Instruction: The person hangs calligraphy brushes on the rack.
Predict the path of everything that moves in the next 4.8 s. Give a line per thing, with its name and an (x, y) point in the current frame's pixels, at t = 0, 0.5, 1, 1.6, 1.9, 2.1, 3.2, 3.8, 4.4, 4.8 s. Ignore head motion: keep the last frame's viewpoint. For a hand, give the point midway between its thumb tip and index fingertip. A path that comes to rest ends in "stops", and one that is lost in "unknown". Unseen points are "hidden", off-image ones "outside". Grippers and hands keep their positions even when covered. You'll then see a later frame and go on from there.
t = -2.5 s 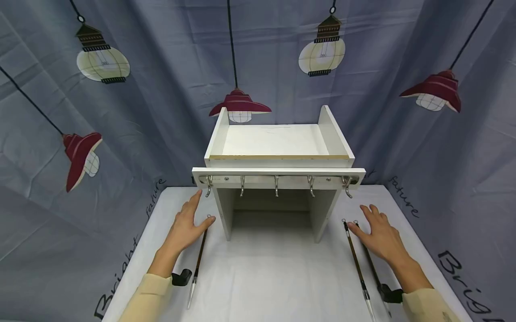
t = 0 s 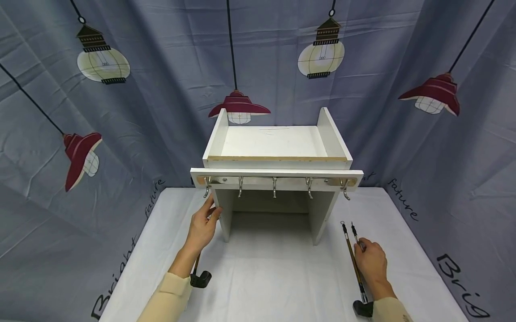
dark-handled calligraphy brush: (360, 245) (359, 244) (367, 237) (379, 248) (379, 255) hidden (325, 263) (323, 259) (313, 243) (311, 230)
right hand: (366, 244) (368, 244) (374, 236) (380, 222) (381, 219) (375, 220) (323, 233) (322, 232) (317, 225) (315, 220)

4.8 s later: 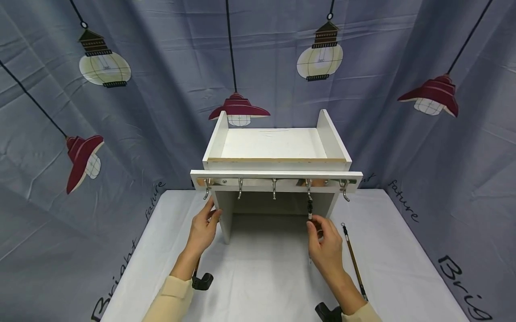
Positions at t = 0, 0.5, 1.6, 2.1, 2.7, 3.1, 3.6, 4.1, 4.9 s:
brown-handled calligraphy brush: (356, 268) (356, 268) (356, 268) (356, 268) (356, 268) (356, 268) (355, 253) (355, 252) (364, 254)
right hand: (315, 221) (316, 221) (351, 237) (358, 240) (356, 245) (355, 247) (357, 247) (358, 249) (362, 246)

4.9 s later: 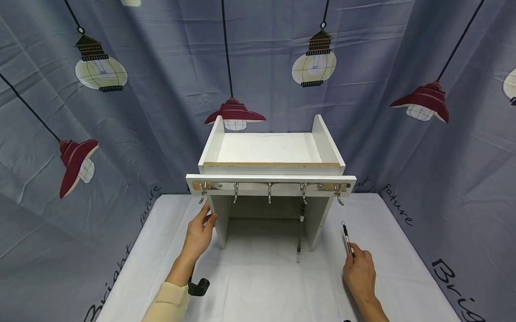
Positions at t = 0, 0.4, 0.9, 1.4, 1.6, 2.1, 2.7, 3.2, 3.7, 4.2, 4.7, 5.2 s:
brown-handled calligraphy brush: (352, 252) (359, 248) (365, 245) (364, 246) (357, 249) (325, 254) (291, 257) (282, 258) (280, 253) (276, 241) (272, 231) (268, 230)
right hand: (358, 250) (364, 241) (372, 231) (372, 228) (365, 229) (327, 234) (294, 240) (285, 243) (282, 240) (279, 234) (277, 230) (277, 231)

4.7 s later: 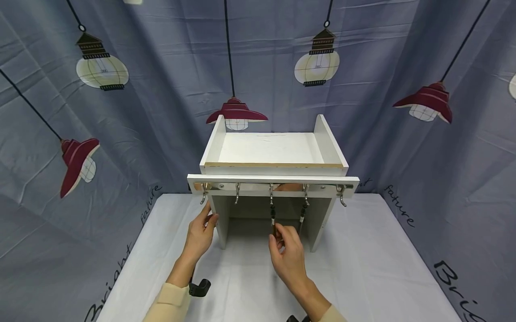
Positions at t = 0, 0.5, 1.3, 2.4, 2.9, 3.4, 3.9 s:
left hand: (220, 206) (221, 206) (221, 206) (221, 206) (221, 206) (213, 209) (204, 223)
right hand: (279, 231) (278, 232) (338, 234) (332, 211) stops

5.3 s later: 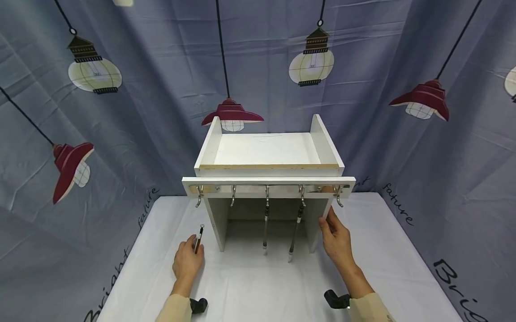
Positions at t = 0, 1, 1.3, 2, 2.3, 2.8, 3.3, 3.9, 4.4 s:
brown-handled calligraphy brush: (196, 250) (194, 246) (193, 245) (194, 257) (200, 254) (208, 256) (218, 255) (221, 256) (225, 252)
left hand: (204, 241) (201, 241) (201, 239) (202, 236) (208, 239) (216, 240) (227, 237) (234, 236) (237, 232)

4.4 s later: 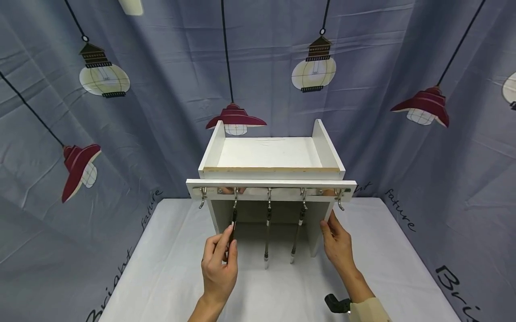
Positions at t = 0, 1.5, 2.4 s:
brown-handled calligraphy brush: (227, 252) (237, 229) (237, 225)
left hand: (239, 234) (245, 227) (246, 225)

